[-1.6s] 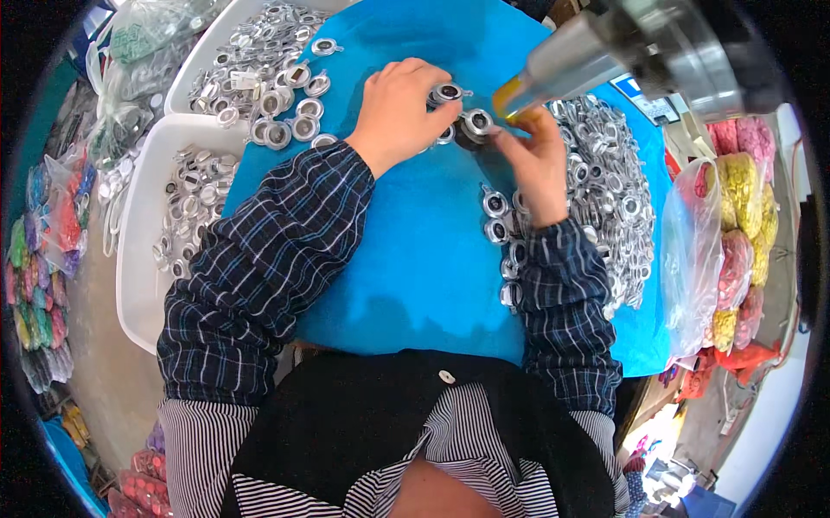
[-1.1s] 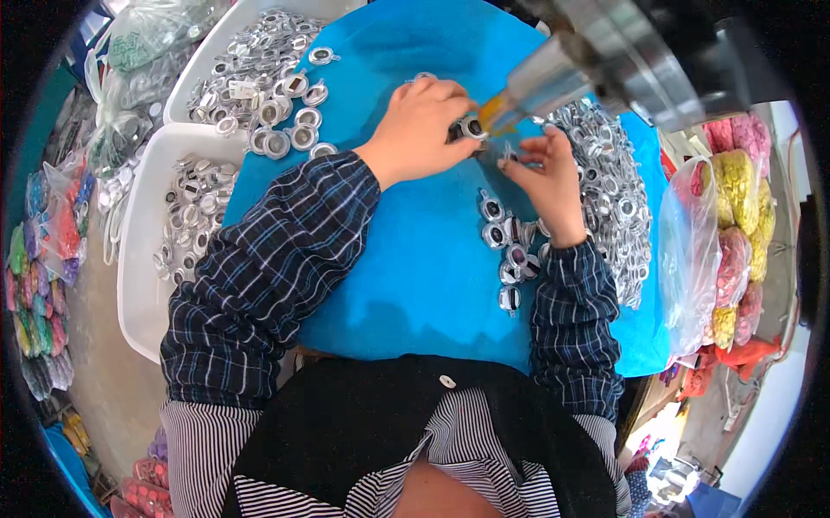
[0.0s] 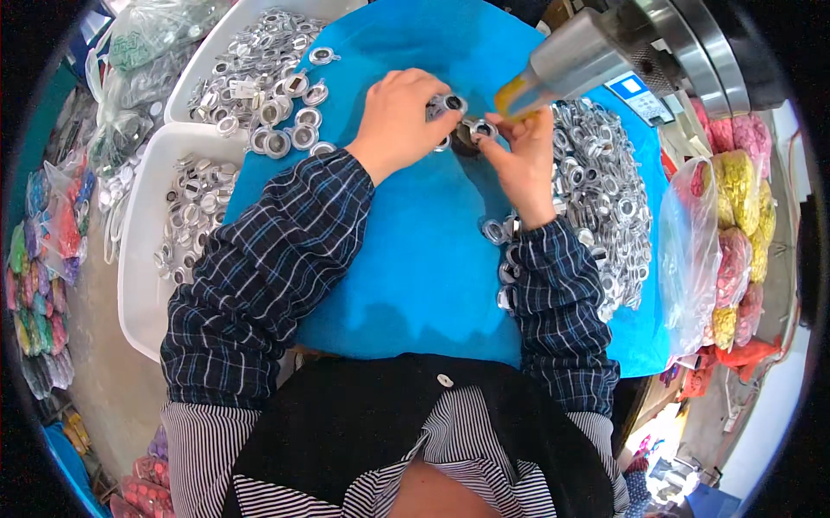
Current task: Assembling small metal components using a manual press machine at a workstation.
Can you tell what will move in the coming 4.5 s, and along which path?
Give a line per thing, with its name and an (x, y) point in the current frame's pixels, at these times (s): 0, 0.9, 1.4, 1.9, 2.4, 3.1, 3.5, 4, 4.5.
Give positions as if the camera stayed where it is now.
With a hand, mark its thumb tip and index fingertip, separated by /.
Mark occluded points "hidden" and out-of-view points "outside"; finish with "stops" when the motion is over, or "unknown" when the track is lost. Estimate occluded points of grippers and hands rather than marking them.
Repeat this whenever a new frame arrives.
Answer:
round silver watch case: (453, 104) (498, 137) hidden hidden hidden hidden hidden hidden hidden
round silver watch case: hidden (474, 119) (474, 133) (495, 138) hidden hidden hidden hidden hidden
round silver watch case: hidden hidden (449, 97) (470, 117) (470, 134) hidden hidden hidden hidden
left hand: (457, 119)/(450, 98) (465, 129)/(461, 106) (448, 112)/(442, 89) (464, 128)/(462, 105) (443, 112)/(436, 91) (440, 115)/(434, 97) unknown
right hand: (478, 138)/(517, 95) (487, 149)/(517, 117) (523, 208)/(529, 191) (493, 152)/(502, 133) (514, 150)/(519, 135) (579, 120)/(581, 114) (654, 86)/(650, 79) (524, 164)/(527, 143) (517, 154)/(519, 141)

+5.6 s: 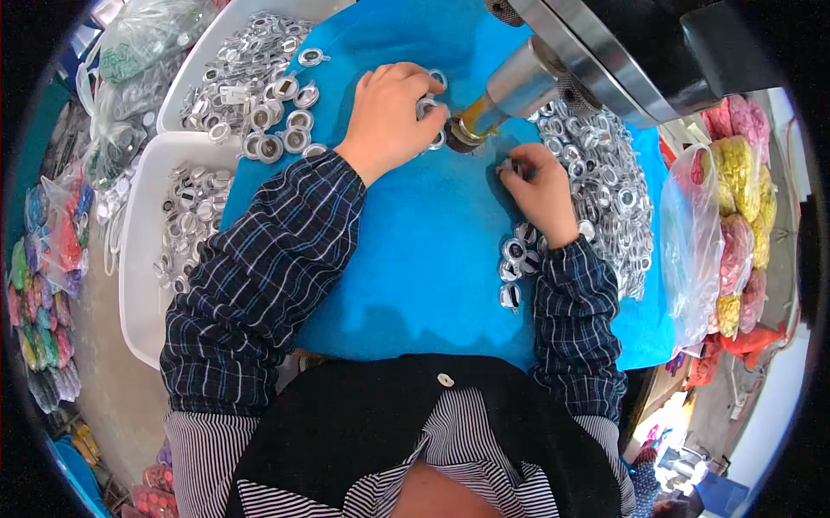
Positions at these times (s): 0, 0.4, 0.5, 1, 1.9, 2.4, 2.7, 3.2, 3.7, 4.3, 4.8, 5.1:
round silver watch case: (463, 131) (488, 131) (477, 126) (508, 157) hidden hidden hidden hidden hidden hidden hidden hidden
round silver watch case: (427, 107) (453, 108) (444, 101) (464, 130) hidden hidden hidden hidden hidden hidden hidden hidden
round silver watch case: hidden hidden hidden hidden hidden (473, 125) (478, 124) (502, 166) hidden hidden hidden hidden
round silver watch case: hidden hidden hidden hidden hidden hidden (448, 101) (464, 130) (474, 125) (509, 135) hidden hidden
round silver watch case: hidden hidden hidden hidden hidden hidden hidden (441, 99) (447, 100) (470, 124) (468, 127) (512, 140)
round silver watch case: hidden hidden hidden hidden hidden hidden hidden hidden hidden hidden (440, 97) (449, 112)
left hand: (437, 108)/(435, 93) (455, 123)/(450, 103) (446, 115)/(439, 94) (452, 122)/(450, 99) (438, 111)/(433, 88) (467, 134)/(467, 109) (447, 114)/(441, 89) (443, 111)/(438, 84) (451, 114)/(444, 92) (462, 132)/(461, 104) (442, 111)/(438, 87) (457, 125)/(456, 100)
right hand: (506, 167)/(512, 152) (493, 136)/(502, 134) (482, 133)/(493, 129) (511, 167)/(514, 149) (521, 154)/(522, 129) (512, 142)/(520, 127) (479, 140)/(483, 116) (510, 183)/(494, 146) (476, 130)/(498, 118) (503, 147)/(511, 131) (537, 147)/(552, 132) (516, 152)/(525, 139)

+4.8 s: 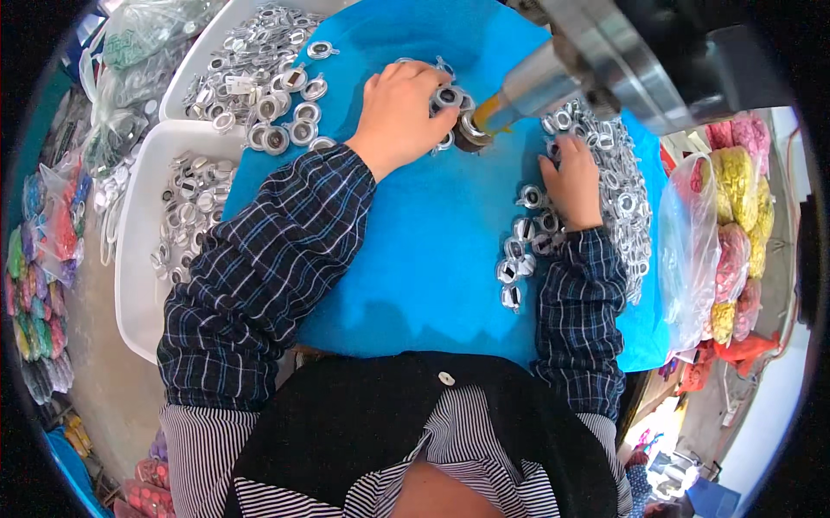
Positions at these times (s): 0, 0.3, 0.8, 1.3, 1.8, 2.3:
round silver watch case: (475, 127) (518, 141) hidden hidden hidden hidden
round silver watch case: (447, 96) (457, 111) (479, 124) (507, 151) hidden hidden
round silver watch case: hidden hidden (449, 96) (472, 130) (475, 123) (507, 144)
round silver watch case: hidden hidden hidden (437, 99) (449, 98) (467, 119)
left hand: (449, 110)/(446, 85) (465, 124)/(464, 99) (453, 108)/(447, 84) (455, 110)/(451, 84) (452, 110)/(446, 86) (467, 124)/(469, 100)
right hand: (541, 149)/(556, 135) (520, 153)/(529, 141) (495, 141)/(504, 107) (504, 167)/(503, 137) (492, 137)/(498, 112) (504, 155)/(522, 119)

